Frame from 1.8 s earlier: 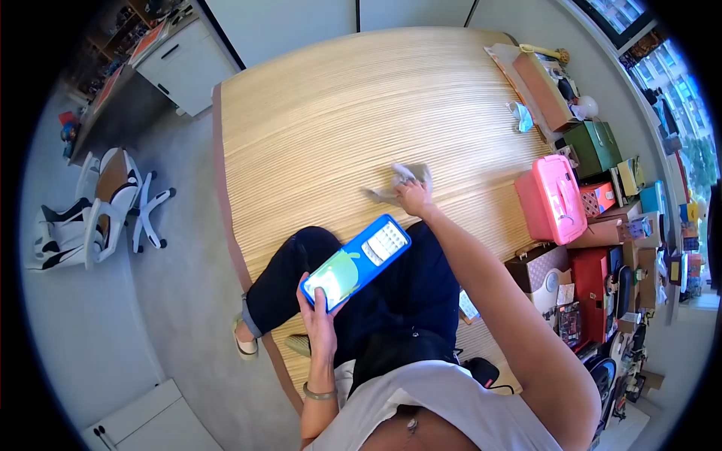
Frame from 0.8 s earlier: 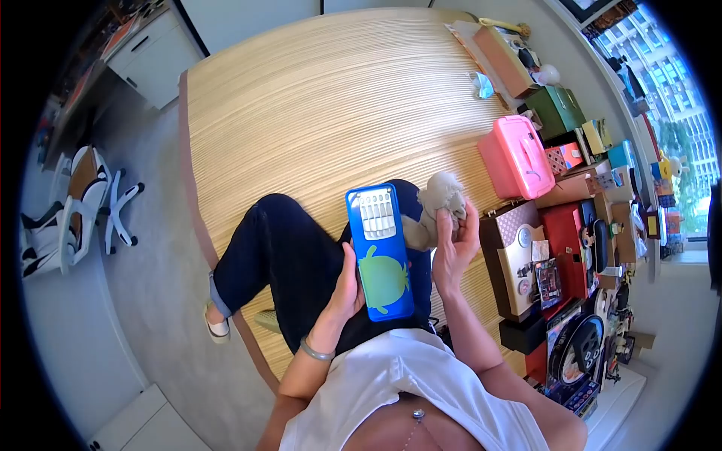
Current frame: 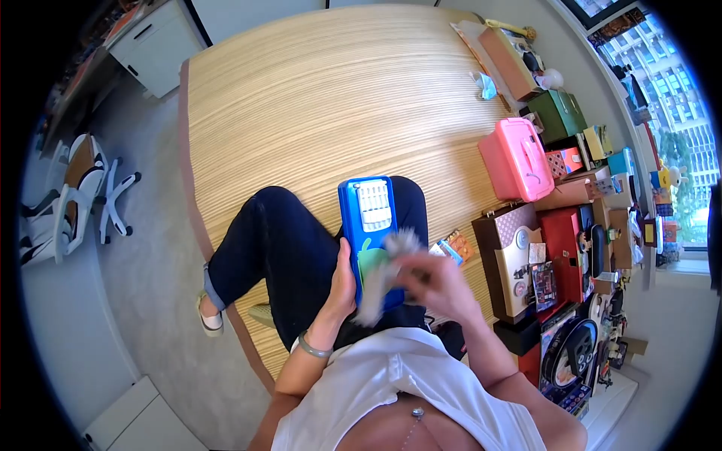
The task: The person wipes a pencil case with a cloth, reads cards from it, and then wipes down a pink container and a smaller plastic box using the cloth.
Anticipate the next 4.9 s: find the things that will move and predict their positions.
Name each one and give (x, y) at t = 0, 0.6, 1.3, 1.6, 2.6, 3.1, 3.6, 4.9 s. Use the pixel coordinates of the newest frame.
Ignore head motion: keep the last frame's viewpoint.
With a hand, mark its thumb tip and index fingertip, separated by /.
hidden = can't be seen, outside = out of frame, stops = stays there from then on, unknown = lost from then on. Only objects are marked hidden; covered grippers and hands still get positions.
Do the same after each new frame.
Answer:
blue pencil case with green cartoon: (372, 241) (368, 241) (382, 259) (375, 252) (389, 260) (387, 260) (399, 266) (375, 252)
gray frayed cloth: (386, 271) (388, 281) (387, 230) (423, 224) (395, 204) (397, 227) (413, 243) (397, 228)
left hand: (338, 239)/(379, 239) (333, 237)/(379, 233) (345, 248)/(378, 245) (339, 242)/(386, 242) (358, 255)/(385, 250) (358, 253)/(389, 257) (369, 259)/(396, 259) (350, 249)/(369, 237)
right hand: (402, 279)/(396, 266) (383, 306)/(380, 296) (397, 264)/(383, 246) (440, 230)/(434, 221) (415, 195)/(418, 186) (400, 221)/(416, 205) (411, 240)/(410, 204) (373, 270)/(367, 221)

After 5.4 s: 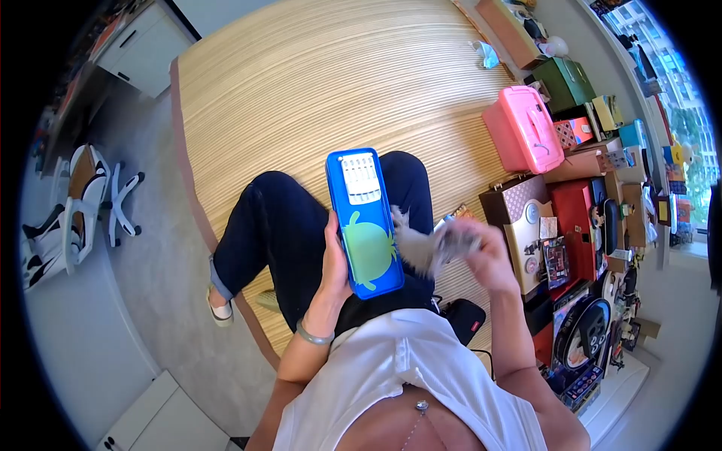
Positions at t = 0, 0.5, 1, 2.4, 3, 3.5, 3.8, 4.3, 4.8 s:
blue pencil case with green cartoon: (365, 222) (363, 219) (377, 221) (391, 227) (390, 226) (384, 222) (375, 221) (344, 216) (367, 243)
gray frayed cloth: (431, 245) (381, 253) (428, 236) (407, 250) (416, 257) (419, 262) (431, 227) (375, 238) (384, 154)
left hand: (330, 212)/(378, 206) (327, 221)/(365, 211) (342, 216)/(376, 210) (378, 236)/(387, 215) (387, 237)/(391, 213) (364, 223)/(390, 213) (337, 212)/(385, 196) (324, 210)/(345, 206) (352, 230)/(369, 221)
right hand: (453, 251)/(437, 228) (381, 262)/(378, 251) (421, 248)/(419, 238) (385, 249)/(393, 251) (399, 244)/(407, 249) (402, 253)/(406, 252) (442, 236)/(444, 199) (380, 277)/(362, 266) (397, 179)/(386, 156)

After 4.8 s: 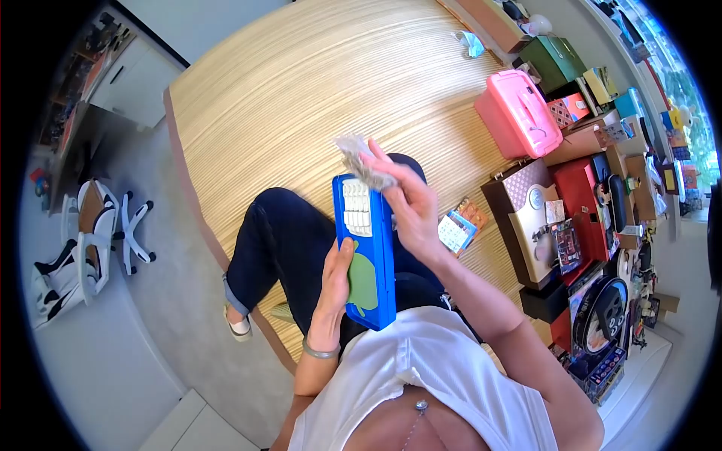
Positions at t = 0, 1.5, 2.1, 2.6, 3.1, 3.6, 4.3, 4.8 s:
blue pencil case with green cartoon: (364, 249) (314, 221) (335, 204) (353, 226) (340, 214) (329, 214) (341, 230) (290, 209)
gray frayed cloth: (364, 162) (355, 212) (405, 176) (369, 149) (395, 192) (363, 199) (384, 159) (344, 231)
left hand: (348, 238)/(365, 227) (305, 231)/(330, 212) (330, 236)/(339, 215) (334, 235)/(331, 207) (317, 224)/(335, 212) (311, 226)/(326, 206) (318, 231)/(356, 232) (296, 216)/(299, 192)
right hand: (381, 185)/(366, 164) (350, 268)/(332, 260) (395, 197)/(384, 178) (373, 164)/(357, 135) (412, 210)/(403, 186) (355, 229)/(352, 208) (411, 129)/(384, 109) (367, 287)/(342, 266)

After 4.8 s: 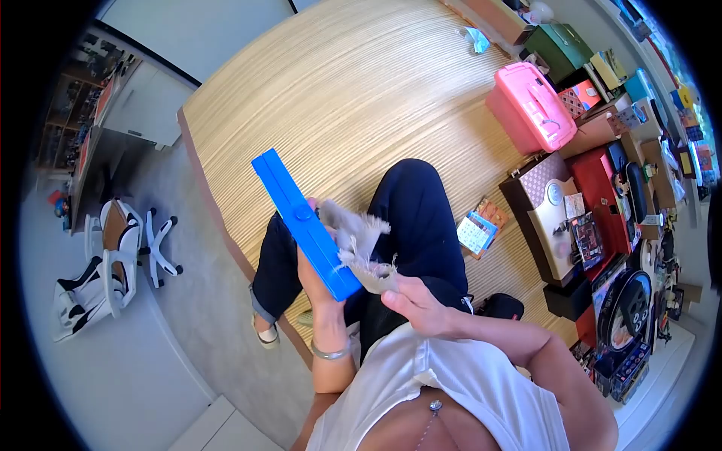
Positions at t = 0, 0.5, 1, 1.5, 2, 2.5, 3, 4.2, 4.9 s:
blue pencil case with green cartoon: (306, 223) (358, 212) (360, 238) (324, 223) (389, 230) (393, 230) (400, 233) (401, 226) (411, 218)
gray frayed cloth: (358, 242) (412, 217) (425, 147) (405, 223) (428, 209) (438, 203) (417, 200) (428, 241) (438, 258)
left hand: (311, 230)/(314, 206) (348, 232)/(328, 199) (353, 270)/(363, 232) (304, 252)/(329, 221) (365, 249)/(372, 217) (380, 240)/(378, 213) (399, 242)/(390, 212) (402, 236)/(387, 207) (424, 250)/(383, 192)
right hand: (381, 296)/(358, 276) (409, 232)/(375, 210) (376, 181)/(351, 157) (359, 262)/(343, 208) (423, 194)/(385, 199) (451, 193)/(444, 172) (414, 226)/(410, 212) (441, 253)/(434, 248) (423, 219)/(413, 212)

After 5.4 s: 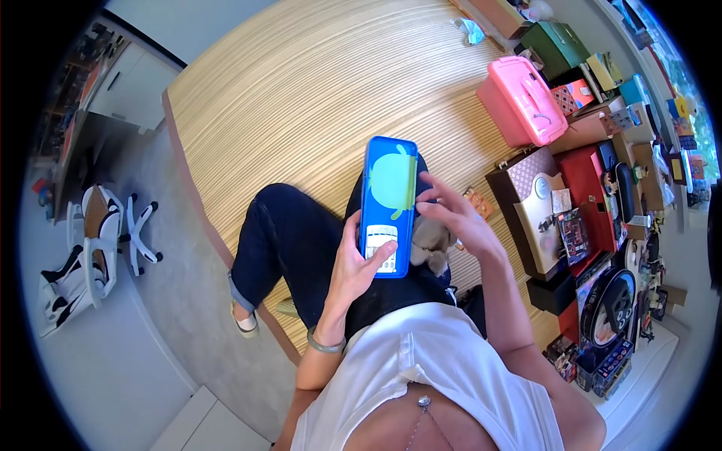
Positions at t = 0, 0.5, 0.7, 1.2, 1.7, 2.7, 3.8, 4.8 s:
blue pencil case with green cartoon: (388, 207) (322, 189) (351, 191) (364, 191) (396, 212) (330, 189) (376, 204) (416, 199)
gray frayed cloth: (431, 240) (441, 216) (425, 177) (366, 203) (405, 147) (385, 188) (387, 159) (447, 121)
left hand: (397, 245)/(367, 214) (339, 222)/(321, 203) (369, 232)/(337, 201) (376, 239)/(350, 201) (397, 260)/(370, 220) (322, 203)/(342, 186) (351, 234)/(362, 213) (415, 260)/(400, 204)
right hand: (428, 204)/(422, 187) (458, 216)/(447, 193) (450, 167)/(449, 146) (397, 229)/(380, 215) (417, 113)/(411, 102) (409, 167)/(401, 150) (412, 153)/(399, 127) (422, 138)/(403, 118)

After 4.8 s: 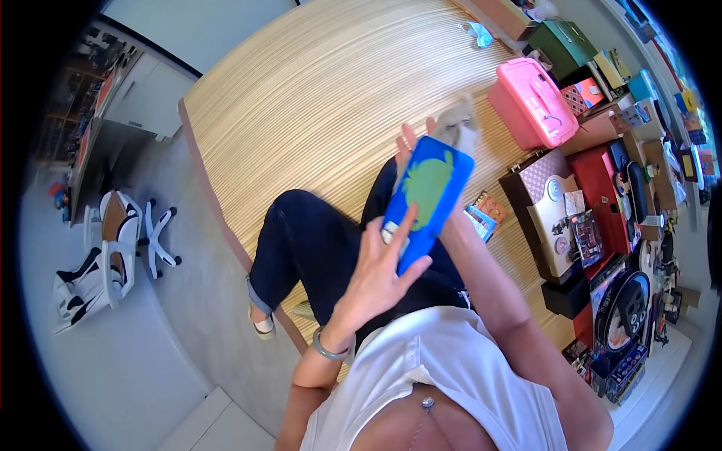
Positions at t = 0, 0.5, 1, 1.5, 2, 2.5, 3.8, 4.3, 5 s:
blue pencil case with green cartoon: (426, 203) (442, 225) (364, 158) (364, 144) (372, 154) (365, 158) stops
gray frayed cloth: (456, 126) (411, 184) (392, 242) (462, 153) stops
white card with small printed pattern: (478, 225) (478, 225) (478, 225) (478, 225) (480, 214) (408, 173) (382, 146) stops
white card with brown pictures: hidden hidden hidden hidden (468, 217) (376, 184) (337, 172) (343, 169) (343, 169)
blue and orange folded card: (483, 218) (483, 218) (483, 218) (483, 218) (483, 218) (483, 218) (483, 218) (479, 218) (485, 203)
left hand: (426, 263)/(410, 208) (416, 269)/(427, 225) (371, 196)/(360, 159) (363, 170)/(355, 137) (361, 180)/(347, 141) (373, 191)/(374, 183) (364, 177)/(372, 148) (380, 183)/(380, 163) (436, 216)/(427, 193)
right hand: (431, 144)/(412, 125) (426, 192)/(384, 186) (399, 222)/(379, 222) (471, 221)/(480, 211) (479, 217)/(486, 211) (408, 178)/(406, 166) (457, 159)/(458, 160) (479, 223)/(508, 211) (495, 209)/(497, 202)

